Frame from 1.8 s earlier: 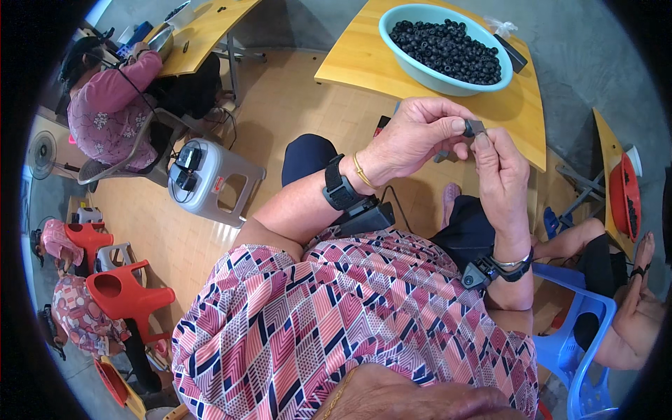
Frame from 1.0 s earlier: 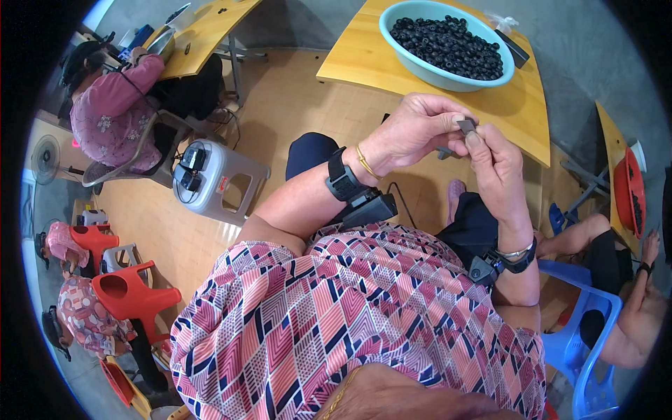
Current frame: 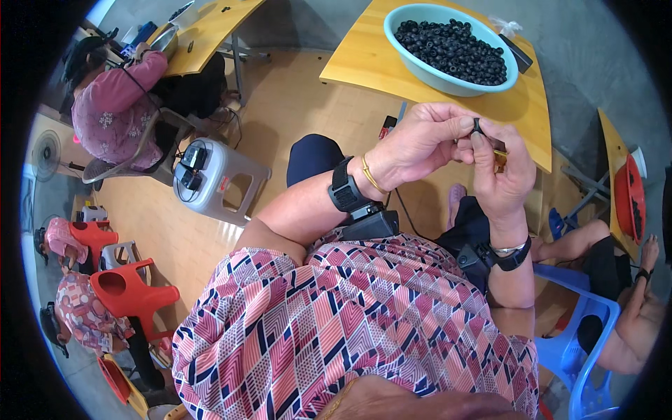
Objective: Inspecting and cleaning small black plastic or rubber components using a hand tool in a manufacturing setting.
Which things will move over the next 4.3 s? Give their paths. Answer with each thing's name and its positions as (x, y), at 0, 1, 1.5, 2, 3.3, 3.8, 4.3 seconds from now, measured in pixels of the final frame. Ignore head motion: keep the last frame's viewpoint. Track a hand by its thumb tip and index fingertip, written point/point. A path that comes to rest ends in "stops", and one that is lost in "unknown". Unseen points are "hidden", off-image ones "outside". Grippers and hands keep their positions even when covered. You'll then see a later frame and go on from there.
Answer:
yellow-handled utility knife: (500, 155) (555, 181) (574, 218) (572, 216) (516, 147) (520, 165) (522, 167)
small black round cap: (477, 126) (549, 165) hidden hidden hidden hidden hidden
small black round cap: hidden hidden hidden hidden (482, 120) (494, 144) (496, 145)
left hand: (464, 118)/(481, 126) (474, 154)/(481, 155) (420, 86)/(421, 85) (411, 58)/(409, 57) (475, 123)/(497, 122) (482, 143)/(492, 143) (482, 142)/(494, 145)
right hand: (477, 138)/(481, 127) (544, 163)/(552, 153) (570, 208)/(576, 208) (566, 203)/(565, 200) (512, 149)/(512, 136) (494, 155)/(501, 136) (494, 155)/(499, 139)

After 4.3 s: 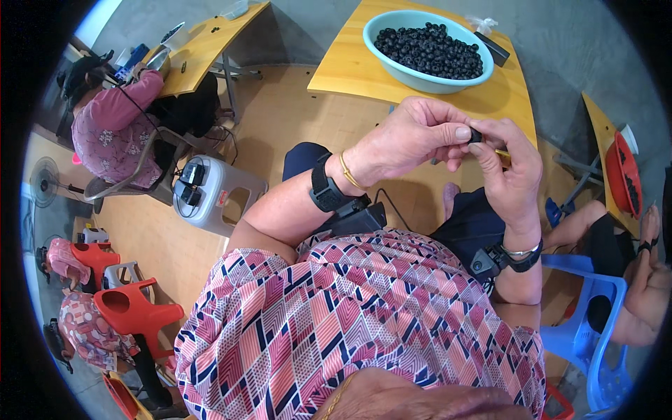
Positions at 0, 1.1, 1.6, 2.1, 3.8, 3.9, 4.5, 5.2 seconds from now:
yellow-handled utility knife: (502, 152) (509, 128) (482, 123) (473, 118) (467, 118) (466, 118) (468, 129) (480, 135)
small black round cap: (475, 135) (462, 115) (456, 114) (454, 115) (456, 118) (455, 118) (447, 116) (456, 117)
left hand: (461, 134)/(474, 136) (451, 108)/(471, 119) (445, 109)/(466, 115) (441, 109)/(461, 114) (445, 120)/(460, 117) (444, 119)/(458, 116) (436, 115)/(453, 115) (445, 115)/(462, 123)
right hand: (474, 145)/(477, 129) (502, 128)/(498, 126) (485, 128)/(474, 139) (476, 122)/(465, 131) (470, 121)/(462, 133) (468, 122)/(460, 136) (457, 137)/(453, 139) (457, 129)/(460, 119)

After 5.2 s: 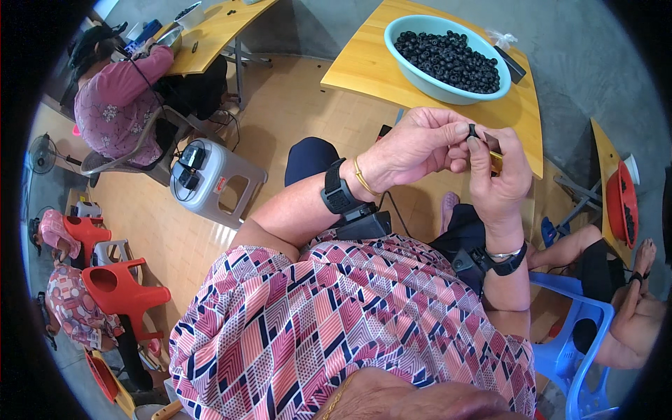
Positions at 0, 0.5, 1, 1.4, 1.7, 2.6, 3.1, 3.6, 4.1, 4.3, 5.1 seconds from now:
yellow-handled utility knife: (495, 151) (491, 157) (495, 155) (490, 131) (483, 128) (475, 136) (470, 142) (493, 146) (490, 145) (490, 151) (503, 152)
left hand: (462, 127)/(478, 137) (464, 122)/(476, 132) (459, 118)/(475, 127) (456, 116)/(474, 128) (457, 117)/(474, 127) (455, 128)/(469, 127) (455, 126)/(469, 132) (457, 122)/(476, 129) (460, 114)/(473, 125) (462, 113)/(474, 125) (451, 117)/(469, 130)
right hand: (473, 142)/(477, 132) (474, 140)/(481, 131) (475, 146)/(486, 135) (492, 136)/(482, 146) (486, 131)/(477, 145) (476, 137)/(466, 151) (470, 150)/(459, 153) (470, 138)/(475, 122) (473, 133)/(477, 120) (474, 137)/(477, 124) (480, 147)/(485, 129)

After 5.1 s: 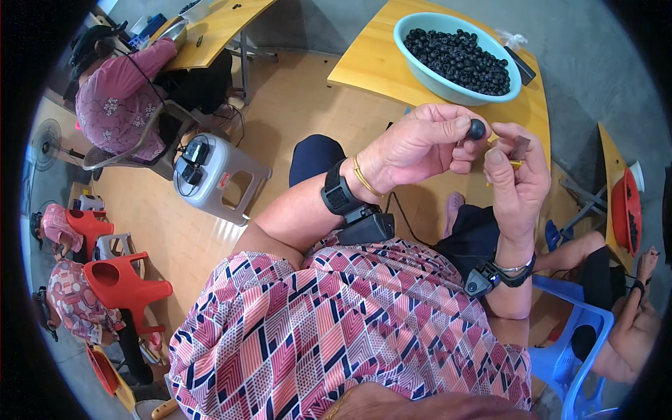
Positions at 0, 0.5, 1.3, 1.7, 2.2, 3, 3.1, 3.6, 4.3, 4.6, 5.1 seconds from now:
yellow-handled utility knife: (514, 159) (508, 155) (507, 150) (516, 151) (508, 151) (526, 181) (554, 198) (555, 236) (511, 188) (503, 188) (517, 162)
small black round cap: (476, 129) (478, 135) (480, 134) (490, 135) (480, 134) (512, 167) hidden hidden hidden hidden hidden
left hand: (462, 121)/(481, 135) (460, 125)/(477, 138) (464, 122)/(480, 137) (464, 120)/(482, 133) (465, 130)/(476, 132) (465, 163)/(465, 169) (456, 155)/(458, 161) (423, 98)/(421, 97) (451, 90)/(449, 86) (462, 89)/(461, 82) (446, 124)/(468, 110)
right hand: (491, 153)/(497, 134) (478, 148)/(482, 125) (480, 143)/(488, 122) (488, 147)/(492, 127) (477, 147)/(483, 127) (511, 170)/(514, 159) (548, 186)/(551, 178) (553, 225)/(556, 223) (511, 183)/(506, 176) (504, 181)/(495, 177) (514, 161)/(496, 158)

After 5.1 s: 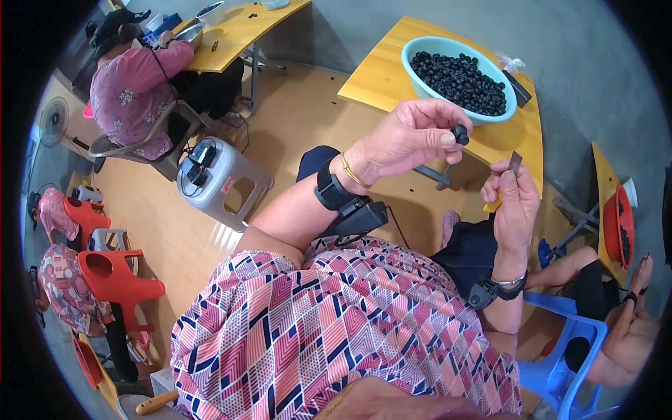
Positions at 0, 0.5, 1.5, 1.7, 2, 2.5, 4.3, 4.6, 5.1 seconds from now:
yellow-handled utility knife: (510, 174) (516, 167) (495, 169) (493, 165) (498, 163) (500, 165) (481, 151) (482, 153) (488, 156)
small black round cap: (460, 134) (469, 142) (471, 155) (473, 159) (475, 150) (478, 140) (471, 144) stops
left hand: (448, 136)/(468, 125) (461, 146)/(472, 133) (466, 160)/(474, 157) (464, 161)/(474, 157) (466, 149)/(479, 148) (466, 136)/(480, 141) (460, 140)/(474, 142) (462, 142)/(477, 142) (459, 143)/(472, 147)
right hand: (507, 173)/(492, 170) (501, 164)/(496, 157) (470, 171)/(474, 144) (468, 172)/(470, 150) (469, 160)/(471, 140) (476, 151)/(484, 141) (481, 153)/(470, 163) (483, 155)/(471, 166) (487, 162)/(478, 170)

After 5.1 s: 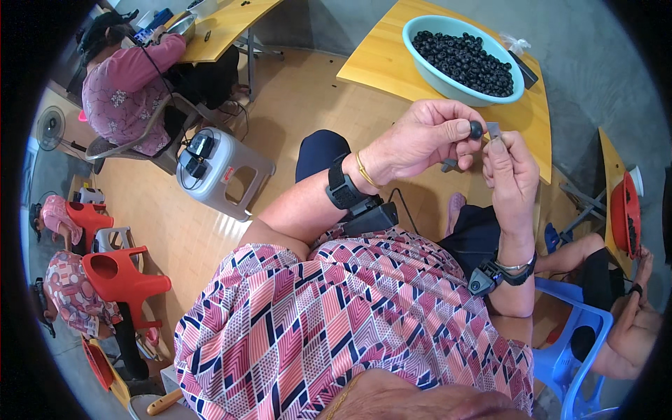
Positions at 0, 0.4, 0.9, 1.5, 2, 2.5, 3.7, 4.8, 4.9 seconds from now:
yellow-handled utility knife: (496, 139) (489, 137) (473, 140) (502, 146) (505, 149) (513, 150) (511, 142) stops
small black round cap: (475, 129) (476, 134) (475, 126) (481, 135) (482, 118) (477, 121) (485, 120) (484, 127) (486, 128)
left hand: (465, 125)/(479, 128) (465, 130)/(481, 131) (465, 128)/(478, 127) (469, 128)/(482, 136) (474, 118)/(488, 126) (464, 114)/(482, 122) (471, 114)/(489, 119) (471, 119)/(490, 127) (472, 120)/(494, 128)
right hand: (495, 145)/(485, 153) (489, 141)/(480, 150) (475, 147)/(468, 156) (483, 144)/(484, 124) (485, 134)/(486, 126) (489, 144)/(496, 130) (487, 129)/(490, 113) (487, 136)/(494, 114) (482, 136)/(486, 118)

